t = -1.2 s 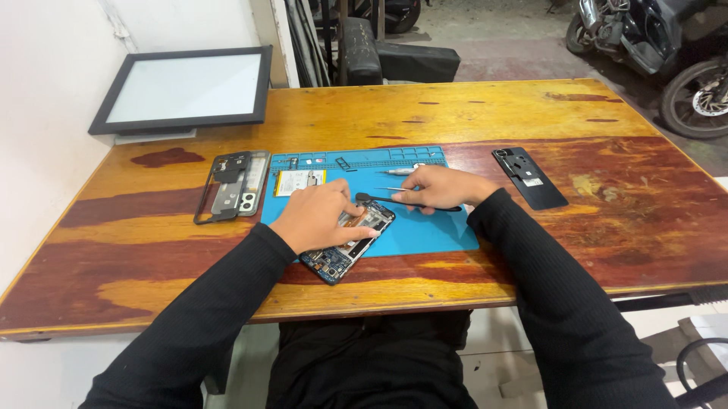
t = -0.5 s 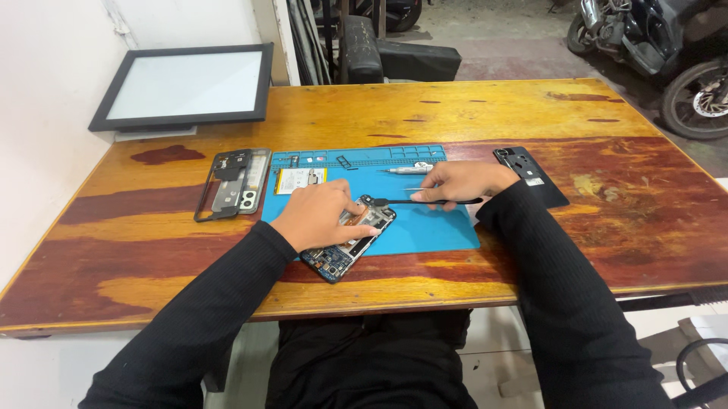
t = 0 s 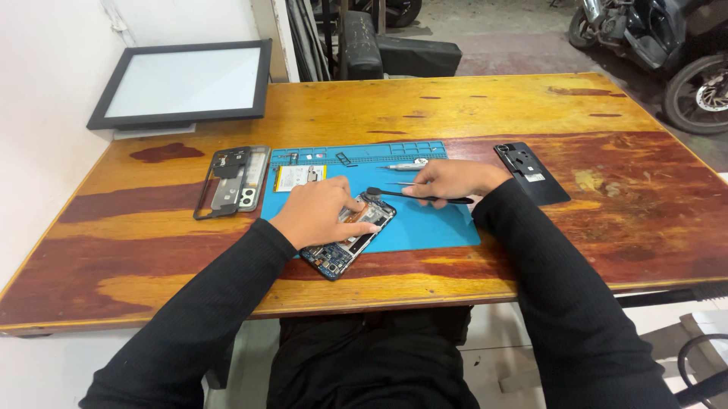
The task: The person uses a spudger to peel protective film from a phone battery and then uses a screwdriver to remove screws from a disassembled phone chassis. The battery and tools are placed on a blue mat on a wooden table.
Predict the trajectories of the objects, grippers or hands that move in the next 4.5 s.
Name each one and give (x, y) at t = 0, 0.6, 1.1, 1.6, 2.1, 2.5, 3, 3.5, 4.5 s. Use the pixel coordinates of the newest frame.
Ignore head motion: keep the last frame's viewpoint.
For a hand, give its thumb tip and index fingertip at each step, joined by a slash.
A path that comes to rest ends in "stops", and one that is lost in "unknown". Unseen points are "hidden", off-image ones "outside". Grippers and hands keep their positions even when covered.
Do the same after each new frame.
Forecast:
black cleaning brush: (419, 197) (416, 197) (418, 197) (434, 185) (431, 184) (425, 182) (422, 194) stops
thin metal screwdriver: (413, 184) (415, 184) (417, 184) (430, 172) (427, 171) (426, 171) (423, 177) (422, 177) (408, 187)
left hand: (375, 234)/(359, 210) (374, 234)/(358, 209) (374, 231)/(358, 207) (378, 233)/(361, 206) (378, 230)/(362, 206) (379, 234)/(364, 207) (379, 235)/(368, 208) (367, 247)/(371, 207) (311, 197)/(316, 149)
right hand: (402, 194)/(427, 206) (404, 195)/(426, 206) (405, 196)/(429, 208) (420, 182)/(442, 194) (415, 183)/(437, 194) (413, 180)/(432, 190) (412, 199)/(430, 192) (412, 200)/(425, 192) (417, 191)/(414, 185)

